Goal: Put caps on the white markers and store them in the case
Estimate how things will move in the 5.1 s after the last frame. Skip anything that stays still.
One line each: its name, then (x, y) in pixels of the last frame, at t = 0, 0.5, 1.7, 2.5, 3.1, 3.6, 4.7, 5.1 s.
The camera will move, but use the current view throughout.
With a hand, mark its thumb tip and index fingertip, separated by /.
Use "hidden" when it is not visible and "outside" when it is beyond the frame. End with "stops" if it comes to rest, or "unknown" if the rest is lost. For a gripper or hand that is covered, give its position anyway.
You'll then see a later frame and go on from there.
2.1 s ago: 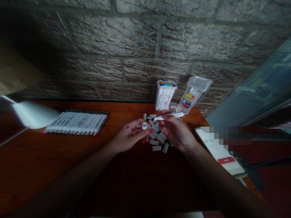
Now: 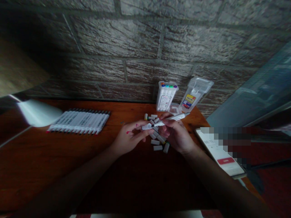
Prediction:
white marker: (170, 120) (171, 120) (173, 126) (175, 125) (175, 124) (174, 125) (175, 118) (177, 117)
right hand: (163, 121)/(162, 119) (163, 122)/(163, 120) (160, 129)/(162, 125) (162, 131)/(164, 129) (161, 128)/(162, 126) (160, 122)/(157, 124) (167, 110)/(163, 118) (168, 110)/(165, 117)

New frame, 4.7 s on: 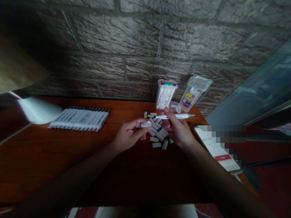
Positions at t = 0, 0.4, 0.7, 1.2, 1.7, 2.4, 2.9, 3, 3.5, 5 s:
white marker: (173, 116) (176, 115) (173, 116) (175, 113) (183, 110) (173, 113) (169, 117) (172, 117) (177, 114) (167, 119)
white marker cap with purple end: (146, 124) (146, 123) (147, 125) (147, 126) (143, 107) (139, 118) (144, 122) (142, 123) stops
left hand: (152, 128)/(151, 126) (151, 128)/(151, 126) (153, 130)/(152, 128) (153, 129)/(152, 128) (150, 105)/(146, 111) (145, 122)/(144, 119) (148, 127)/(148, 125) (147, 127)/(146, 125) (148, 127)/(146, 124) (146, 126)/(142, 131)
right hand: (165, 108)/(162, 116) (167, 108)/(164, 115) (165, 109)/(163, 116) (164, 111)/(165, 110) (177, 103)/(177, 111) (165, 110)/(164, 116) (158, 117)/(159, 122) (161, 116)/(160, 123) (167, 110)/(164, 115) (155, 121)/(154, 123)

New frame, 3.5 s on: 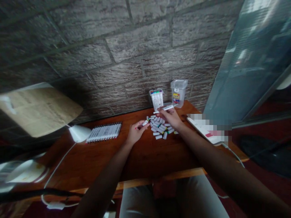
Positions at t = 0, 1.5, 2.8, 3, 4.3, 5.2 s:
white marker: (165, 109) (159, 114) (153, 118) (154, 119) (157, 115) (157, 115)
right hand: (157, 108)/(158, 113) (150, 117)/(152, 119) (153, 118)/(150, 118) (152, 116)/(155, 115) (153, 114)/(159, 111) (152, 114)/(157, 111)

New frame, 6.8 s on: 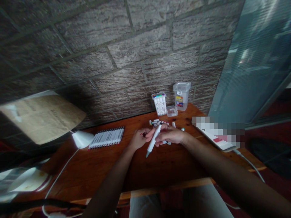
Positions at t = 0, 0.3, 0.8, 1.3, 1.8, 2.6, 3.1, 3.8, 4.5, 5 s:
white marker: (154, 139) (155, 138) (156, 141) (155, 145) (156, 147) (159, 143) (170, 118) (170, 118) (169, 118) (172, 121)
white marker cap with dark end: (163, 142) (163, 142) (163, 142) (163, 142) (163, 142) (163, 142) (163, 142) (163, 143) (140, 123) (147, 125)
left hand: (152, 136)/(152, 137) (152, 135)/(153, 136) (152, 135)/(153, 135) (152, 135)/(153, 135) (152, 135)/(152, 137) (153, 134)/(153, 136) (167, 144)/(165, 138) (165, 144)/(168, 141) (141, 122)/(137, 121) (149, 126)/(146, 124)
right hand: (155, 141)/(146, 138) (155, 140)/(147, 138) (158, 139)/(151, 135) (158, 143)/(150, 139) (158, 144)/(148, 140) (155, 139)/(153, 136) (167, 108)/(170, 114) (169, 109)/(171, 114) (165, 108)/(166, 115) (167, 104)/(171, 115)

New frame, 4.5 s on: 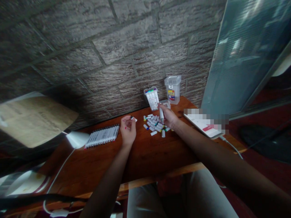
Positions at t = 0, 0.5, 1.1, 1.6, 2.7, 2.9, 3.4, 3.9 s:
white marker: (161, 113) (164, 115) (165, 118) (156, 117) (159, 111) (158, 113) (157, 110) (157, 110)
white marker cap with dark end: (134, 119) (141, 121) (140, 120) (141, 120) (144, 123) stops
left hand: (134, 119)/(131, 117) (143, 121)/(139, 120) (141, 121)/(138, 120) (143, 122)/(143, 119) (147, 125)/(146, 121) stops
right hand: (156, 103)/(158, 109) (157, 98)/(162, 109) (156, 105)/(167, 112) (154, 103)/(154, 115) (150, 112)/(150, 112) (148, 119)/(148, 114) (148, 111)/(151, 117) (149, 110)/(154, 118)

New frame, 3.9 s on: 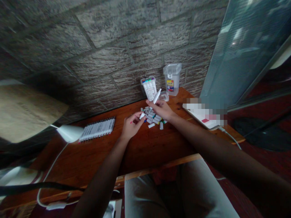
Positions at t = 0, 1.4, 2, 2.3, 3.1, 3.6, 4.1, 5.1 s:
white marker: (155, 100) (154, 101) (156, 100) (155, 101) (153, 104) stops
right hand: (146, 100)/(151, 109) (144, 104)/(150, 112) (145, 102)/(150, 110) (144, 104)/(149, 112) (143, 109)/(145, 113) (142, 110)/(145, 114) (142, 110)/(144, 114) (142, 113)/(143, 113)

